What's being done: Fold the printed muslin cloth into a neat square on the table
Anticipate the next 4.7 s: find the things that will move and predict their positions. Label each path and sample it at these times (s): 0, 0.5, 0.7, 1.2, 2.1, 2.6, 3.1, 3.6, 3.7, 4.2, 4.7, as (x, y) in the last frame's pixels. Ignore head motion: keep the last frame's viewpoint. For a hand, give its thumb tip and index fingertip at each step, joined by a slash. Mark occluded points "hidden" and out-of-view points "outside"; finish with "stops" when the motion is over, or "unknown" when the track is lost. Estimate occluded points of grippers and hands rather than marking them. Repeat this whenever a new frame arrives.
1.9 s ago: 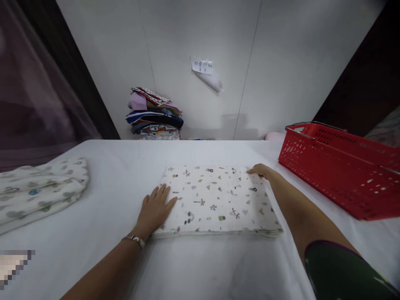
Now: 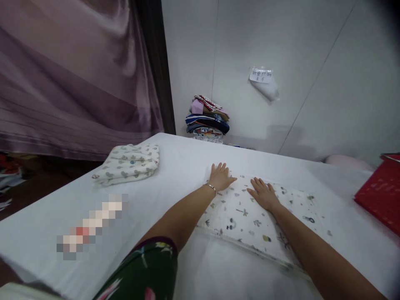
left hand: (235, 179)/(227, 170) (231, 178)/(224, 170) (232, 174)/(224, 168) (227, 193)/(224, 180) (217, 212)/(217, 198) (207, 231)/(211, 215) (203, 228)/(206, 219) stops
right hand: (249, 190)/(251, 181) (248, 188)/(250, 180) (252, 189)/(254, 180) (296, 206)/(301, 198) (323, 232)/(328, 221) (338, 255)/(347, 270) (353, 276)/outside (345, 268)/(358, 283) (344, 266)/(356, 281) (347, 269)/(356, 279) (347, 274)/(364, 292)

